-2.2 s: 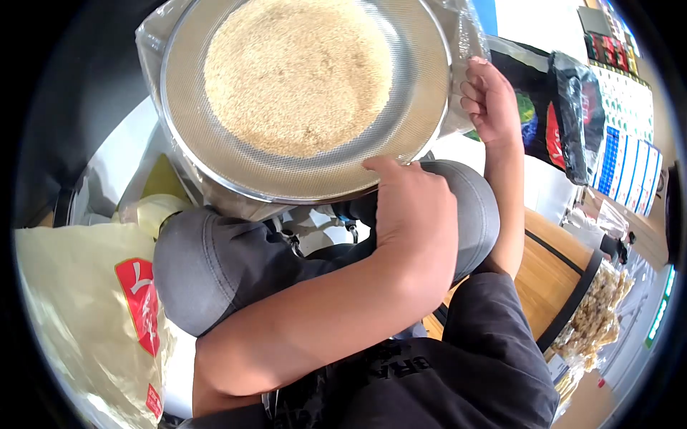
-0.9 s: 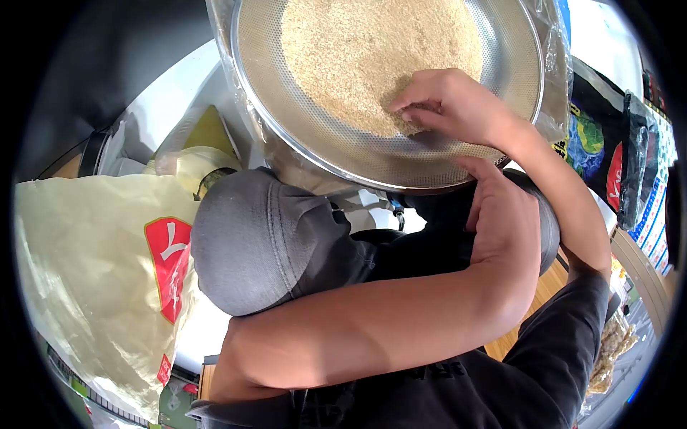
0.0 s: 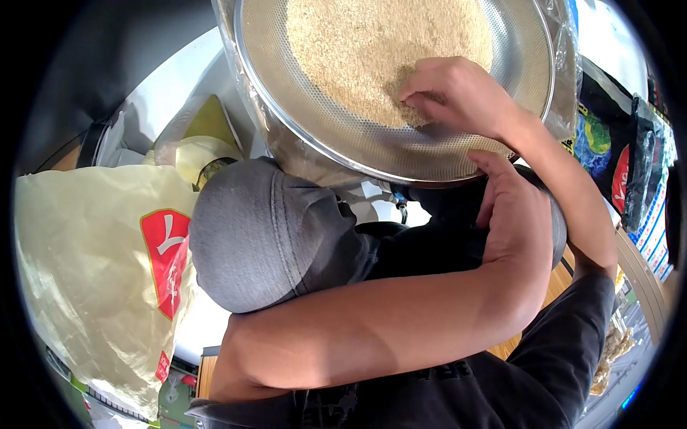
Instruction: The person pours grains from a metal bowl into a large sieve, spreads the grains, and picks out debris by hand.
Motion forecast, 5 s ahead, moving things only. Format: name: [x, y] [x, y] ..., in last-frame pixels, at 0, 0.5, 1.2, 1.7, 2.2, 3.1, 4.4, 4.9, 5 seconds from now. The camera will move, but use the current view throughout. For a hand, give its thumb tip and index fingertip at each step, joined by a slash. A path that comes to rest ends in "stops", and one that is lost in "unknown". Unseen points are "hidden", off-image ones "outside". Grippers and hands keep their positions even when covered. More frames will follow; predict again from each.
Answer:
left hand: [495, 228]/[487, 206] [491, 224]/[486, 200] [481, 236]/[492, 199] [492, 224]/[488, 201] [500, 222]/[493, 213] [492, 212]/[487, 199] [485, 218]/[498, 179] [501, 214]/[492, 189] [502, 212]/[492, 187]
right hand: [417, 100]/[405, 93] [412, 103]/[404, 95] [412, 100]/[405, 93] [425, 81]/[419, 84] [486, 53]/[480, 54] [572, 43]/[558, 41] outside [414, 5]/[417, 61] outside/[410, 48]

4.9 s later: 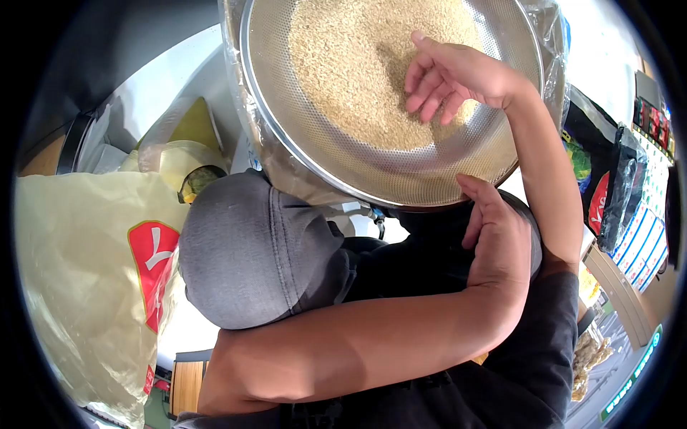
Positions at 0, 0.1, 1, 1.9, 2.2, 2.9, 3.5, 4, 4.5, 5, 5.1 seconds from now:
pile of pale grains: [382, 62] [381, 63] [386, 48] stops
left hand: [482, 238]/[474, 214] [483, 236]/[474, 212] [486, 240]/[473, 208] [492, 219]/[475, 195] [497, 221]/[480, 191] [495, 221]/[478, 192] [492, 220]/[477, 191] [481, 221]/[477, 208] [492, 223]/[503, 200] [493, 103]/[498, 100] [499, 106]/[507, 104]
right hand: [419, 31]/[412, 86] [421, 26]/[407, 72] [455, 101]/[449, 94] [447, 103]/[443, 96] [445, 102]/[441, 94] [440, 100]/[437, 92] [438, 97]/[438, 89] [554, 109]/[546, 106] [542, 119]/[536, 114] [547, 122]/[548, 114] [544, 124]/[545, 115]

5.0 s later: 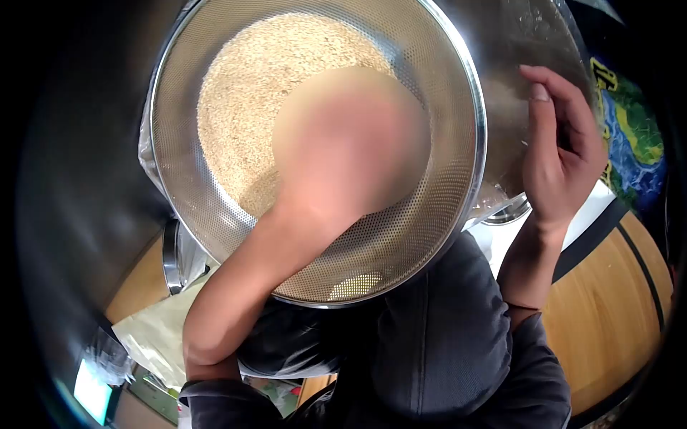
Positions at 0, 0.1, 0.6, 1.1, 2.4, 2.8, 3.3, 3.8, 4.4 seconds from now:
left hand: [399, 131]/[406, 118] [413, 127]/[424, 115] [390, 137]/[401, 127] [397, 130]/[399, 123] [403, 129]/[407, 124] [445, 104]/[440, 96] [462, 84]/[462, 59] [405, 151]/[413, 137] [400, 141]/[405, 131]
right hand: [534, 86]/[525, 68] [533, 92]/[526, 71] [532, 92]/[520, 70] [534, 95]/[525, 75] [537, 102]/[532, 90] [536, 101]/[530, 82] [568, 116]/[568, 96] [567, 117]/[570, 93] [575, 116]/[570, 95]

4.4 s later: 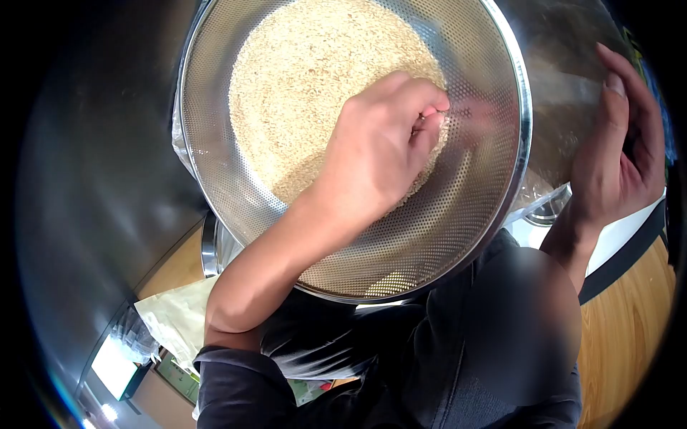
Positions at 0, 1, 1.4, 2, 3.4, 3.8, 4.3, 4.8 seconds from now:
left hand: [434, 118]/[438, 106] [433, 112]/[435, 103] [433, 117]/[434, 106] [444, 115]/[437, 107] [509, 98]/[499, 91] [399, 78]/[401, 39] [368, 100]/[374, 79] [360, 15]/[359, 6]
right hand: [619, 82]/[609, 56] [610, 83]/[604, 55] [608, 84]/[606, 58] [611, 87]/[604, 57] [579, 83]/[580, 67] [570, 79]/[573, 65] [562, 75]/[568, 58] [559, 74]/[563, 59]

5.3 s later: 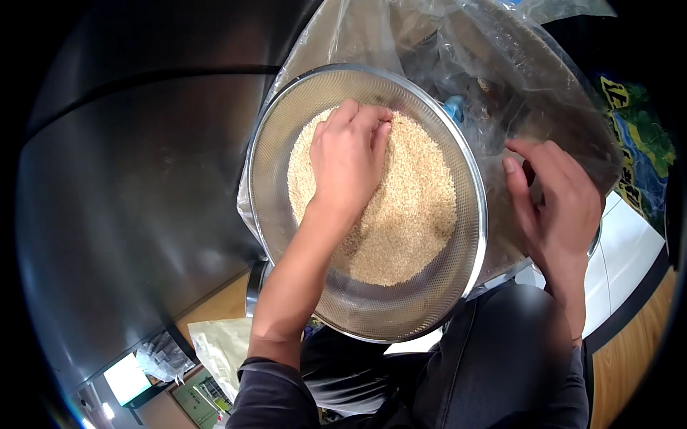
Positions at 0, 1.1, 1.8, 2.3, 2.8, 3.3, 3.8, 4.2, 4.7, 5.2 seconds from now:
left hand: [385, 126]/[384, 120] [406, 107]/[401, 92] [392, 130]/[391, 122] [392, 128]/[390, 118] [398, 129]/[395, 121] [451, 146]/[456, 129] [418, 226]/[426, 198] [359, 177]/[368, 155] [383, 197]/[385, 189] [385, 193]/[385, 185]

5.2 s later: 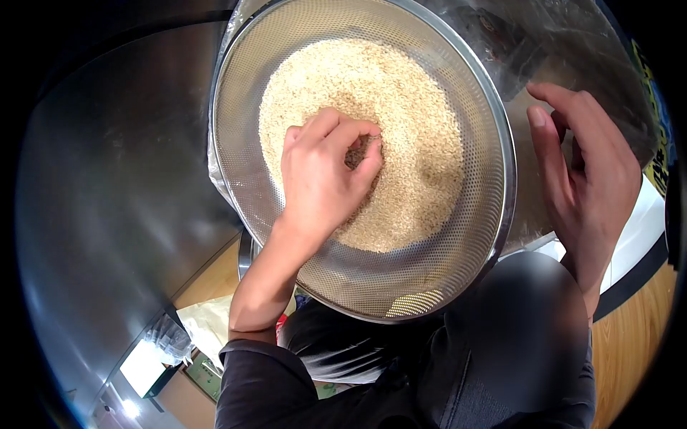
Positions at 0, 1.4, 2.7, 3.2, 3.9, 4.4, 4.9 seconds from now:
left hand: [371, 147]/[371, 136] [363, 157]/[364, 148] [380, 157]/[411, 155] [394, 250]/[403, 259] [426, 209]/[431, 200] [419, 209]/[423, 200] [413, 233]/[406, 215]
right hand: [538, 111]/[539, 91] [537, 113]/[540, 95] [546, 120]/[564, 137] [545, 120]/[564, 138] [539, 116]/[555, 127] [540, 118]/[553, 125] [547, 118]/[560, 127]

